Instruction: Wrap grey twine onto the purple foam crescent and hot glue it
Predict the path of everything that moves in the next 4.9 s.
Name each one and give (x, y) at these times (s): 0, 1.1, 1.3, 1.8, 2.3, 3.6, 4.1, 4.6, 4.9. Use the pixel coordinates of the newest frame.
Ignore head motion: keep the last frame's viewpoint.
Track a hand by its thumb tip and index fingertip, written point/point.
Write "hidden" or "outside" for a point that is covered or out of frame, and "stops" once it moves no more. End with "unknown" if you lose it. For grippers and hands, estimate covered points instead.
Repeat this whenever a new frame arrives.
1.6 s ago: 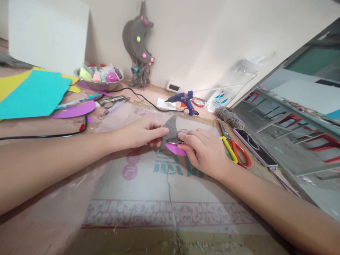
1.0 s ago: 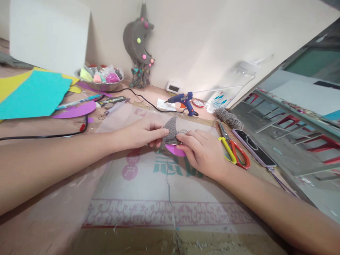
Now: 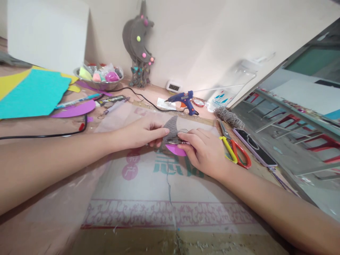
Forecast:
purple foam crescent half wrapped in grey twine: (171, 137) (172, 136) (173, 134) (178, 138) (180, 135) (176, 130) (175, 131) (174, 134) (172, 134)
small metal thread snips: (177, 142) (186, 140) (187, 142) (188, 142) (189, 140) (189, 140) (189, 140) (187, 144) (186, 144)
left hand: (171, 132)/(160, 145) (171, 130)/(162, 143) (171, 128)/(167, 136) (177, 147)/(174, 150) (177, 148)/(170, 151) (168, 125)/(167, 131) (162, 115)/(163, 120) (172, 135)/(172, 133) (170, 131)/(169, 138)
right hand: (179, 145)/(179, 137) (179, 144)/(182, 132) (187, 142)/(185, 140) (187, 139)/(185, 141) (188, 137)/(188, 141) (192, 143)/(184, 141) (192, 143)/(185, 141) (188, 146)/(181, 146) (186, 145)/(180, 145)

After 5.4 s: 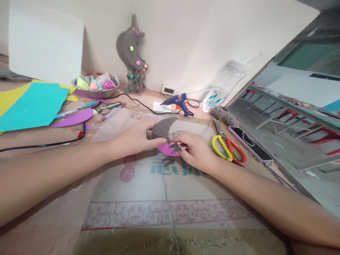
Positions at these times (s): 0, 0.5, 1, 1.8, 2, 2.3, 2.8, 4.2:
small metal thread snips: (178, 147) (178, 148) (178, 149) (179, 149) (179, 149) (178, 151) (178, 150) (173, 140)
left hand: (166, 141)/(168, 134) (164, 138)/(156, 144) (165, 141)/(166, 143) (165, 136)/(164, 145) (166, 139)/(163, 143) (164, 141)/(162, 143) (164, 143)/(163, 142) (163, 138)/(165, 140)
right hand: (182, 147)/(173, 147) (180, 146)/(173, 147) (179, 147)/(172, 147) (179, 146)/(172, 147) (180, 146)/(173, 148) (178, 147)/(173, 149) (179, 147)/(173, 148) (177, 142)/(173, 135)

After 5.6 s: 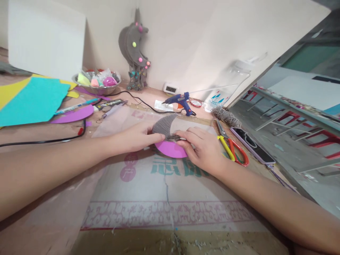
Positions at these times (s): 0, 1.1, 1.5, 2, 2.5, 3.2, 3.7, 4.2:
purple foam crescent half wrapped in grey twine: (166, 137) (166, 137) (163, 137) (164, 137) (165, 132) (172, 140) (172, 136) (170, 135)
small metal thread snips: (175, 138) (179, 136) (188, 152) (189, 152) (188, 151) (187, 138) (193, 135) (191, 139)
left hand: (165, 137)/(166, 140) (164, 137)/(166, 140) (168, 136)/(166, 138) (170, 134)/(172, 126) (166, 126)/(169, 133) (157, 132)/(166, 133) (165, 132)/(169, 128) (169, 134)/(153, 142)
right hand: (178, 142)/(175, 135) (178, 143)/(177, 133) (174, 148)/(182, 150) (174, 148)/(181, 152) (176, 145)/(183, 150) (175, 135)/(169, 134) (176, 135)/(183, 147) (174, 137)/(179, 148)

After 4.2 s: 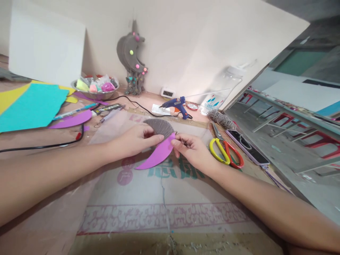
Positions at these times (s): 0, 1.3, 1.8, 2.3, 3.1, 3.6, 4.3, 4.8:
left hand: (165, 138)/(150, 146) (162, 142)/(153, 149) (158, 143)/(154, 148) (163, 140)/(150, 147) (164, 136)/(155, 147) (164, 133)/(154, 146) (166, 139)/(158, 147) (162, 141)/(153, 148)

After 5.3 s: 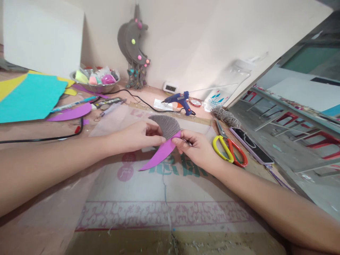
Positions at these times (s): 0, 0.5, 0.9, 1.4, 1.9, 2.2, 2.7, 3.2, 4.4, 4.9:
small metal thread snips: (187, 142) (187, 144) (189, 141) (188, 143) (181, 138) (180, 141) (180, 140) (178, 141) (190, 140) (189, 139)
left hand: (165, 141)/(160, 144) (166, 140)/(156, 143) (168, 139)/(157, 144) (165, 129)/(157, 141) (167, 133)/(155, 143) (167, 134)/(156, 144) (167, 134)/(157, 145) (167, 134)/(157, 144) (166, 139)/(158, 148) (166, 141)/(162, 145)
right hand: (172, 140)/(173, 145) (177, 144)/(181, 139) (175, 138)/(176, 145) (173, 141)/(175, 147) (183, 144)/(179, 135) (177, 145)/(177, 139) (178, 145)/(179, 138) (177, 144)/(177, 139) (176, 138)/(181, 147) (177, 137)/(183, 146)

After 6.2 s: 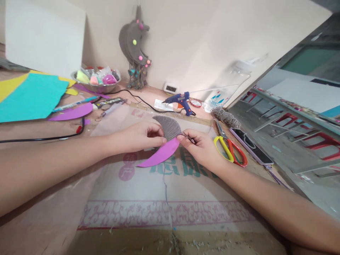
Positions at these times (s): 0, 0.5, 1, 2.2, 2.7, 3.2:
small metal thread snips: (189, 138) (189, 138) (189, 138) (190, 135) (190, 138) (180, 138)
right hand: (177, 137)/(182, 146) (177, 137)/(183, 146) (177, 137)/(183, 146) (178, 134)/(184, 144) (187, 143)/(183, 133) (179, 142)/(178, 135)

